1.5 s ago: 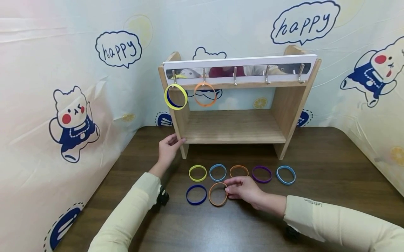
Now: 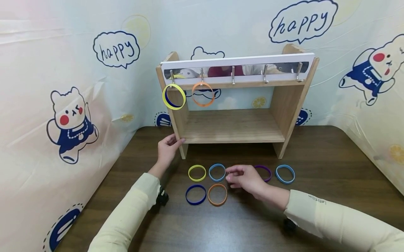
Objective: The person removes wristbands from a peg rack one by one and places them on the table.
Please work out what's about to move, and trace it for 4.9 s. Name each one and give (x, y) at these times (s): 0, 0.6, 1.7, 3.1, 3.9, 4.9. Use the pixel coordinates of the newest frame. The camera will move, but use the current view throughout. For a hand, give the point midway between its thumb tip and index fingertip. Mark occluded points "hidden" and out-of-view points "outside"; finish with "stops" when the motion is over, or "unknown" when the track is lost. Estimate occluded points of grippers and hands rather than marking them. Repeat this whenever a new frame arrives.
orange wristband: (203, 94) (203, 94) (203, 94) (206, 92) (212, 98) (223, 135)
right hand: (221, 176) (218, 148) (206, 103) (207, 94) (215, 100) (227, 134)

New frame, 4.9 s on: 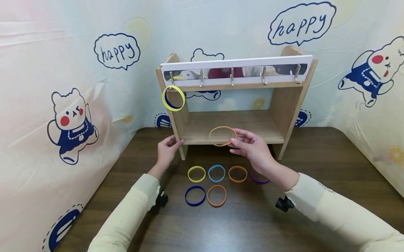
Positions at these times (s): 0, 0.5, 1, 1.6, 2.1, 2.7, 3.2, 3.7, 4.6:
orange wristband: (223, 136) (227, 153) (231, 164) (236, 175) (240, 183) (242, 192) stops
right hand: (226, 135) (229, 152) (234, 162) (240, 174) (243, 182) (245, 190) (245, 194) (245, 193) (232, 161)

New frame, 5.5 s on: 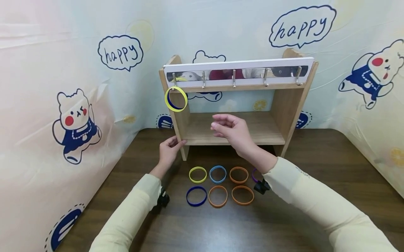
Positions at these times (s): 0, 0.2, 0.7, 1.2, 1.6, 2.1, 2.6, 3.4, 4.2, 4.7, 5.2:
yellow wristband: (176, 99) (176, 99) (176, 99) (176, 99) (175, 99) (175, 99) (173, 99) (178, 104) (200, 124) (218, 136) (235, 146)
right hand: (207, 121) (198, 114) (185, 104) (177, 103) (177, 102) (177, 102) (176, 100) (182, 103) (204, 121) (222, 133) (238, 144)

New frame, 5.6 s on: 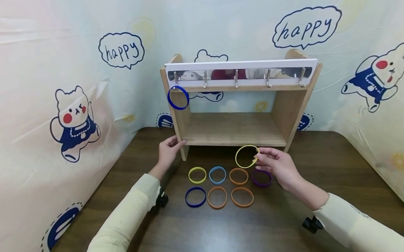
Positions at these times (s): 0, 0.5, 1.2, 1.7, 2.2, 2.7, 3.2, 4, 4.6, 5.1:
yellow wristband: (247, 156) (257, 168) (267, 187) (269, 196) (269, 200) stops
right hand: (250, 154) (260, 165) (271, 182) (272, 191) (271, 193) (269, 195) (269, 195) (265, 176) (241, 145) (217, 124)

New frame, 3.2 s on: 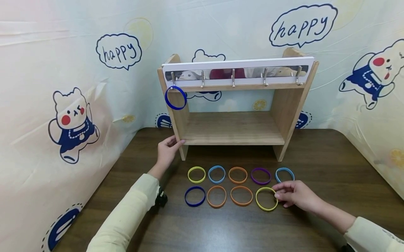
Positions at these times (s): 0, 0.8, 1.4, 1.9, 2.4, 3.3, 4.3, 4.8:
right hand: (268, 194) (263, 174) (239, 144) (215, 123) (198, 109) (176, 105) (175, 99) (178, 104)

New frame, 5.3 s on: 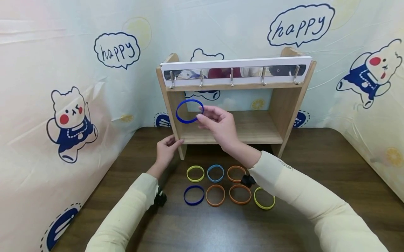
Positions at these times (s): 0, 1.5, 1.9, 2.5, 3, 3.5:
dark blue wristband: (190, 111) (254, 159) (268, 171) (286, 188) (292, 194) (291, 196)
right hand: (193, 113) (257, 155) (272, 165) (289, 180) (294, 188) (293, 191)

